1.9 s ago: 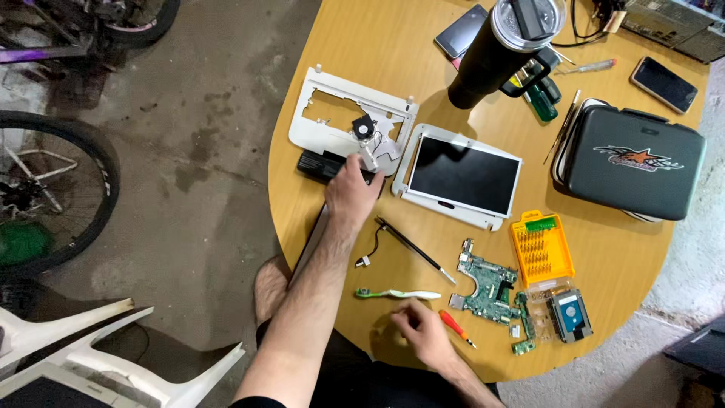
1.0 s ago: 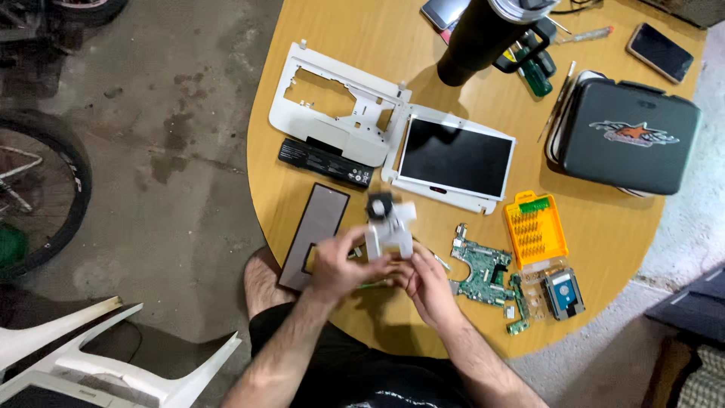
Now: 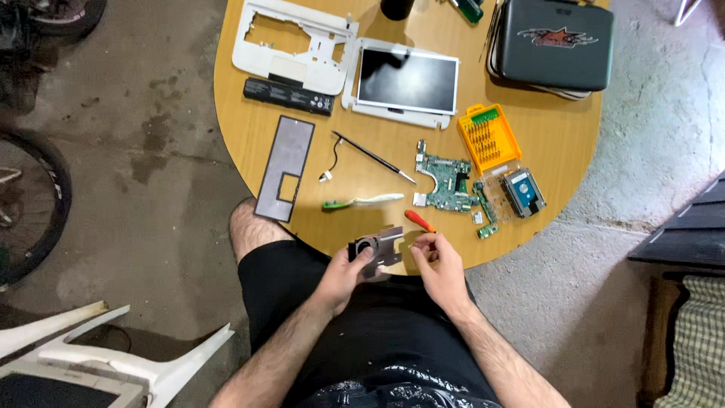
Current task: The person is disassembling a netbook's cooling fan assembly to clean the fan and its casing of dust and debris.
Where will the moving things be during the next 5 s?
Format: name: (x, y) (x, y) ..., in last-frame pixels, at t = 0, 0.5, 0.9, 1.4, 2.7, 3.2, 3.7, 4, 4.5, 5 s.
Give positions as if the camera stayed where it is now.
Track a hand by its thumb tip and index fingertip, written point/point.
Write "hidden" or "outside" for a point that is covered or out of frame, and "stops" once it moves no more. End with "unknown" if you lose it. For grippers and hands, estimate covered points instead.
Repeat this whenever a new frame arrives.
silver cooling fan and heatsink assembly: (377, 248) (381, 238) (410, 233) (412, 229) (415, 254) (400, 238) (406, 235) (411, 237) (415, 237) (412, 225)
red and orange screwdriver: (421, 222) (420, 216) (450, 240) (444, 237) (460, 277) (440, 243) (455, 238) (458, 237) (444, 237) (434, 236)
left hand: (374, 246)/(379, 249) (382, 227)/(374, 214) (391, 235)/(388, 216) (400, 236)/(394, 206) (419, 255)/(414, 251) (399, 236)/(388, 226) (398, 235)/(404, 233) (403, 244)/(407, 239) (405, 243)/(407, 238) (405, 246)/(408, 246)
right hand: (414, 250)/(418, 241) (419, 225)/(422, 215) (440, 250)/(438, 244) (421, 246)/(444, 236) (434, 259)/(438, 262) (430, 241)/(427, 241) (446, 237)/(439, 237) (455, 232)/(446, 233) (438, 237)/(444, 230) (428, 239)/(433, 232)

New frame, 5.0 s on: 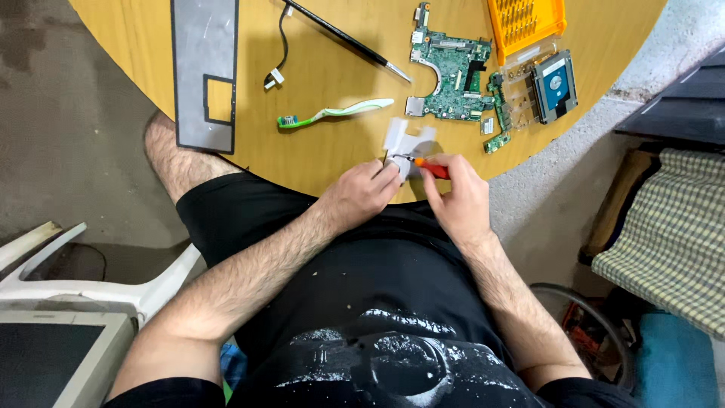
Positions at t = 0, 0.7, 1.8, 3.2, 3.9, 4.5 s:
silver cooling fan and heatsink assembly: (402, 150) (399, 145) (398, 136) stops
red and orange screwdriver: (432, 168) (439, 177) (441, 169) (435, 162) (432, 152) (434, 156)
left hand: (393, 179)/(396, 177) (411, 178)/(407, 174) (417, 167)/(414, 164) (419, 170)/(416, 163) (409, 165)/(413, 162) (411, 167)/(413, 165)
right hand: (424, 170)/(432, 163) (432, 179)/(435, 169) (431, 168)/(438, 166) (429, 161)/(438, 164) (430, 162)/(433, 148) (427, 157)/(430, 142)

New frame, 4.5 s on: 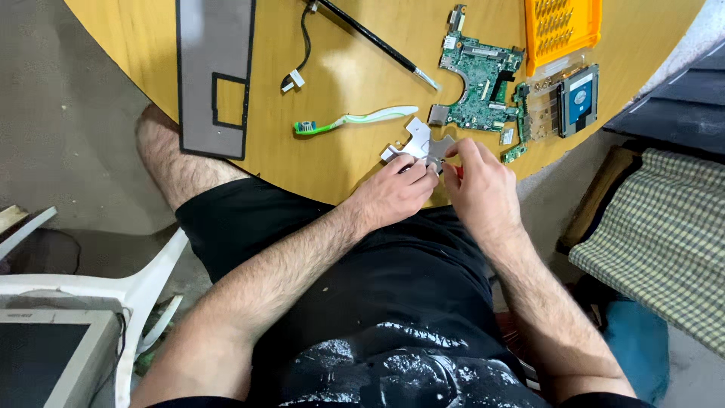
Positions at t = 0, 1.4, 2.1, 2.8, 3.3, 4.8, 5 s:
red and orange screwdriver: (455, 170) (452, 166) (455, 172) (468, 179) (469, 180) (452, 171) (453, 169)
right hand: (447, 170)/(452, 155) (455, 167)/(458, 146) (451, 176)/(449, 154) (457, 178)/(463, 167) (460, 176)/(459, 174) (448, 166)/(455, 162) (454, 172)/(455, 161)

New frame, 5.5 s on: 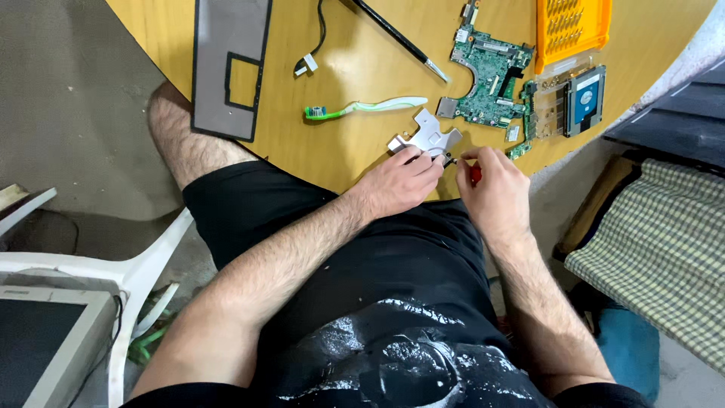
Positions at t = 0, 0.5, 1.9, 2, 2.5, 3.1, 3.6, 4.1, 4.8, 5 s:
red and orange screwdriver: (471, 171) (472, 168) (473, 169) (472, 169) (463, 163) (469, 169) (467, 168) (467, 166) (463, 162) (460, 159)

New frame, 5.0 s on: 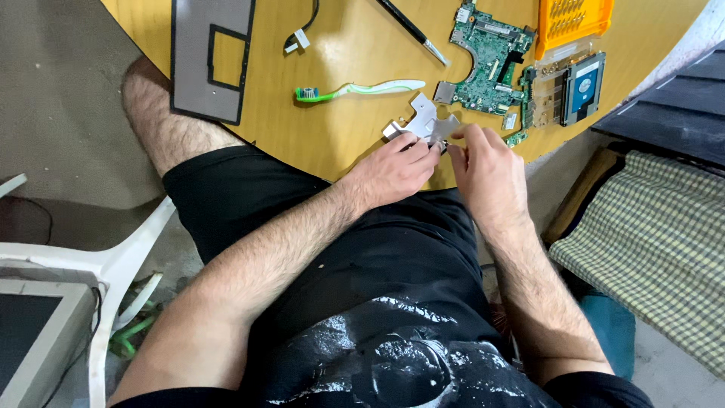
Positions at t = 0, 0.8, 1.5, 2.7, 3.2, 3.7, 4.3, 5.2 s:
silver cooling fan and heatsink assembly: (423, 122) (424, 126) (426, 127) (428, 133) (426, 127) (423, 126) (423, 125) (437, 122)
red and orange screwdriver: (457, 147) (447, 148) hidden (484, 142) (450, 59) outside (477, 123) (460, 153)
right hand: (455, 150)/(460, 139) (446, 146)/(443, 144) (448, 143)/(448, 142) (472, 138)/(474, 132) (448, 65)/(455, 57) outside (461, 122)/(466, 105) (449, 152)/(454, 149)

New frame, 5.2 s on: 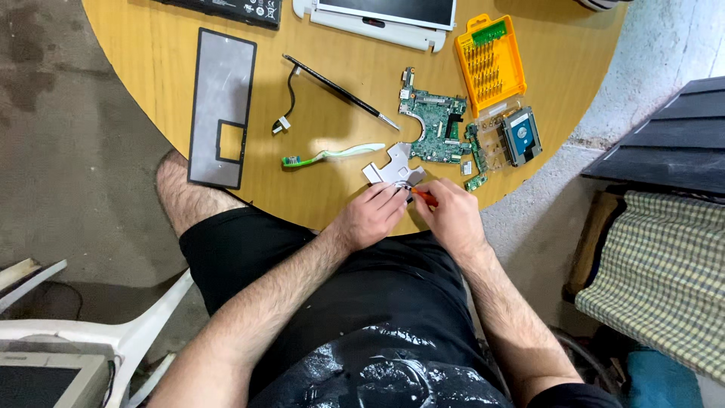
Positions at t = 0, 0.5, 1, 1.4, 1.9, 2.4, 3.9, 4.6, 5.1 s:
red and orange screwdriver: (425, 196) (415, 193) (414, 188) (420, 197) (418, 189) (405, 187) (409, 189) (408, 187) hidden
right hand: (416, 196)/(418, 193) (410, 191)/(421, 195) (411, 190)/(417, 188) (413, 195)/(422, 195) (417, 188)/(423, 193) (405, 192)/(402, 180) stops

